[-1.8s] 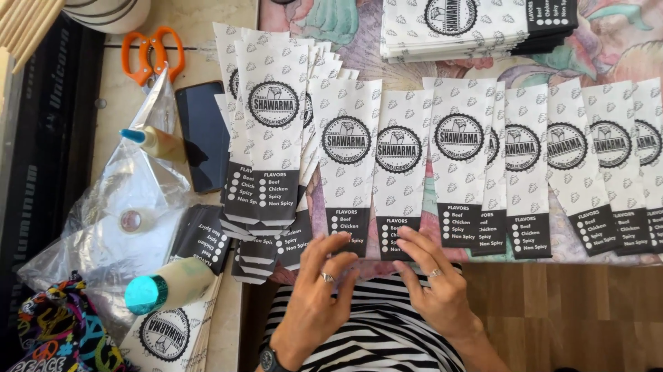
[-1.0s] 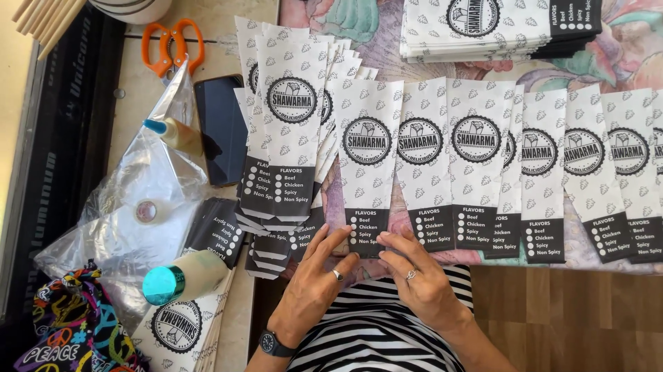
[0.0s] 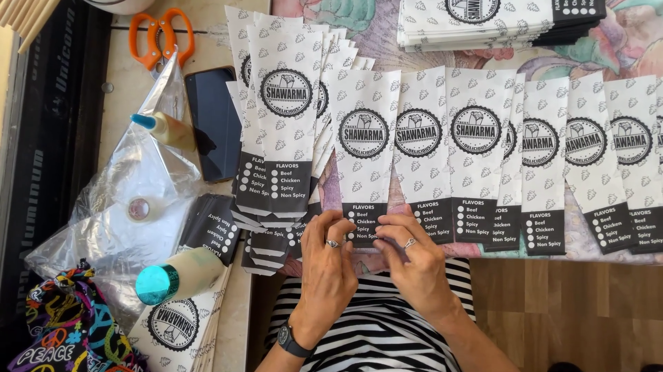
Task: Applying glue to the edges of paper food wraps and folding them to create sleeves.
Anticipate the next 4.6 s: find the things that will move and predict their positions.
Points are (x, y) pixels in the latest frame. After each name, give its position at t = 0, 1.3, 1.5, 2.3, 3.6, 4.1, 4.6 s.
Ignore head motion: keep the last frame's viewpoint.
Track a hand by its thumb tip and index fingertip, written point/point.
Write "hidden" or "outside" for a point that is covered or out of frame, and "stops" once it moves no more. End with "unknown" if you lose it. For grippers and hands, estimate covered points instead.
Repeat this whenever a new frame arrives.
bundle of folded shawarma sleeves: (541, 165) (541, 165) (541, 165) (510, 162) (473, 166) stops
left hand: (343, 242)/(352, 227) (346, 239)/(340, 215) (344, 240)/(339, 217) (394, 210)/(354, 212) (395, 252)/(397, 228) (369, 258)/(378, 250) (368, 249)/(375, 250)
right hand: (376, 240)/(378, 233) (371, 243)/(379, 235) (381, 242)/(379, 236) (641, 178)/outside (538, 250)/(552, 223) (588, 262)/(602, 242) (605, 256)/(617, 248)

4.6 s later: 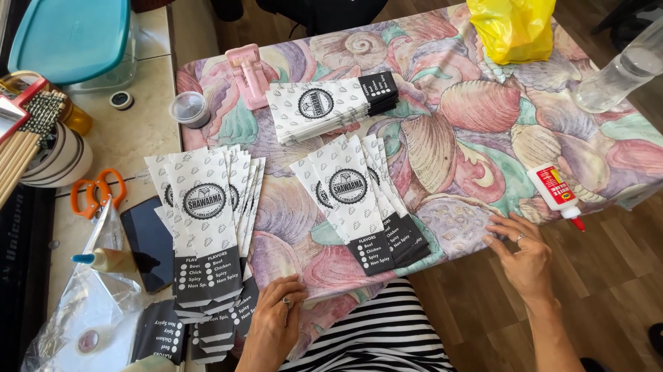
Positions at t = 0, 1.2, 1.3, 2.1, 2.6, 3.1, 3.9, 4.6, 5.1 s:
bundle of folded shawarma sleeves: (359, 205) (359, 205) (359, 205) (358, 198) (346, 195) (339, 200) (339, 223) (360, 243) (364, 230)
left hand: (301, 299)/(307, 298) (298, 304)/(291, 309) (296, 300)/(293, 307) (361, 207)/(346, 210) (358, 218)/(333, 202) (351, 216)/(332, 199) (325, 231)/(308, 202) (295, 256)/(274, 215) (324, 238)/(304, 208)
right hand: (485, 237)/(488, 228) (494, 243)/(489, 231) (495, 241)/(490, 230) (357, 199)/(392, 182) (370, 207)/(359, 193) (365, 253)/(377, 210) (417, 217)/(413, 211) (422, 238)/(424, 227) (451, 238)/(454, 198)

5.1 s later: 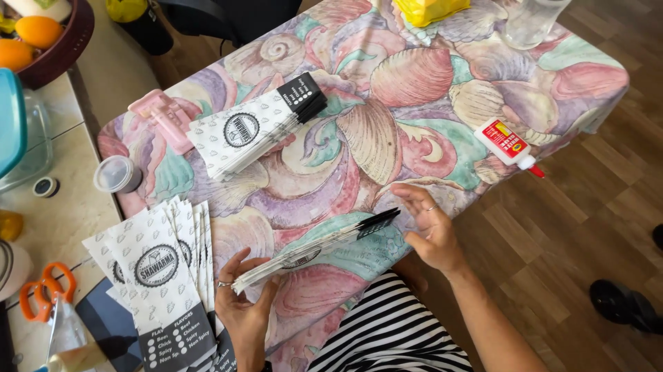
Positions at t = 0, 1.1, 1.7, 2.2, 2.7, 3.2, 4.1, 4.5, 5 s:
left hand: (277, 273)/(247, 250) (279, 275)/(256, 254) (280, 275)/(257, 257) (281, 276)/(259, 255) (281, 276)/(259, 257) (281, 275)/(263, 257) (284, 276)/(262, 257) (275, 274)/(265, 261) (281, 283)/(262, 263)
right hand: (408, 232)/(396, 193) (401, 223)/(407, 204) (415, 215)/(412, 209) (402, 223)/(403, 214) (403, 216)/(404, 210) (400, 216)/(391, 205) (397, 207)/(391, 203) (389, 232)/(386, 207) (406, 222)/(391, 206)

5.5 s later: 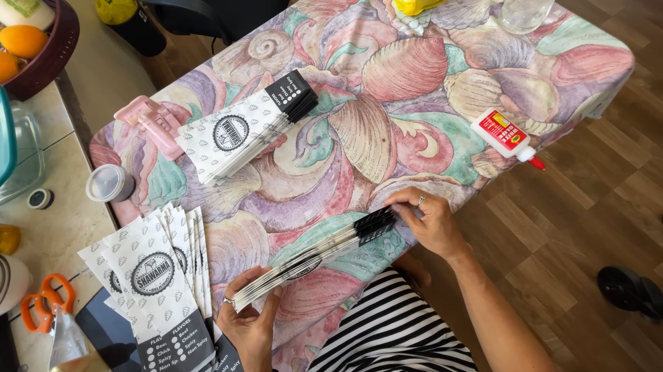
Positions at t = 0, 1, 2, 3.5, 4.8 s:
bundle of folded shawarma sleeves: (316, 256) (320, 260) hidden (325, 339) (320, 260)
left hand: (280, 287)/(258, 271) (282, 281)/(282, 279) outside/(364, 366) (308, 346)/(302, 349) (256, 314)/(239, 291)
right hand: (394, 208)/(387, 204) (379, 237)/(375, 200) outside (325, 347)/(315, 336) (390, 223)/(386, 213)

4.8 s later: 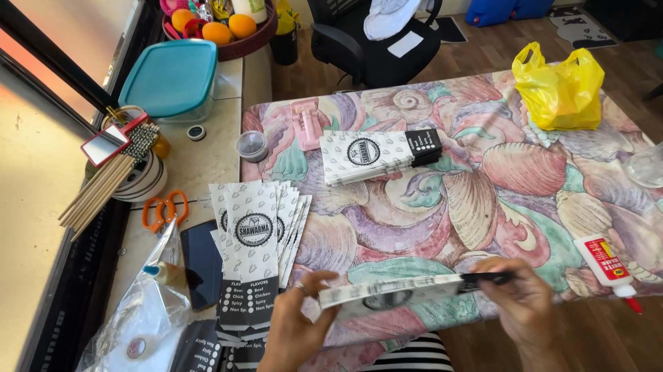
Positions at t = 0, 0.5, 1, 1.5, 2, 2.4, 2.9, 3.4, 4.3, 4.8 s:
bundle of folded shawarma sleeves: (409, 289) (396, 274) (392, 144) (385, 150) stops
pile of unfolded shawarma wraps: (254, 260) (254, 260) (254, 260) (260, 255) (258, 262) (276, 270) stops
shawarma paper sleeve: hidden hidden hidden hidden hidden (331, 256) (375, 258) (396, 252) stops
shawarma paper sleeve: hidden hidden hidden hidden hidden (288, 261) (329, 267) (347, 258) stops
left hand: (341, 307)/(339, 280) (345, 279)/(341, 256) (340, 158)/(314, 131) (258, 252)/(250, 238) (211, 315)/(205, 299) (279, 303)/(271, 283) (318, 337)/(305, 291) (372, 323)/(374, 298) (411, 321)/(407, 322) (404, 321)/(408, 319)
right hand: (486, 289)/(491, 278) (457, 278)/(455, 273) (448, 133)/(459, 111) (438, 211)/(441, 192) (247, 340)/(234, 299) (330, 345)/(314, 305) (380, 307)/(369, 278) (411, 329)/(404, 312) (422, 323)/(424, 322) (425, 322)/(422, 315)

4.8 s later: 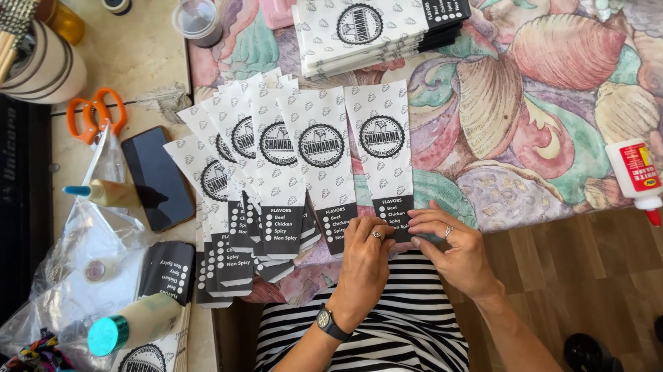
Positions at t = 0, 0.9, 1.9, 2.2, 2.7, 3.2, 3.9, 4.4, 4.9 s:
shawarma paper sleeve: (385, 160) (484, 142) (489, 141) (489, 141) (524, 138) (524, 138) (514, 141) stops
shawarma paper sleeve: (326, 169) (388, 163) (391, 160) (392, 160) (470, 143) stops
shawarma paper sleeve: (281, 170) (281, 170) (281, 170) (281, 170) (281, 170) (281, 170) (363, 173) (387, 158) (384, 161)
left hand: (388, 236)/(392, 234) (398, 229)/(401, 209) (392, 236)/(399, 232) (394, 238)/(411, 220) (472, 224)/(488, 204) (479, 229)/(490, 204) (362, 229)/(368, 193) (305, 242)/(317, 203) (398, 251)/(395, 240)
right hand: (411, 237)/(409, 230) (490, 214)/(490, 201) (416, 237)/(417, 234) (465, 223)/(458, 214) (522, 206)/(525, 192) (523, 212)/(528, 197) (420, 235)/(417, 221) (394, 254)/(396, 232) (408, 249)/(406, 239)

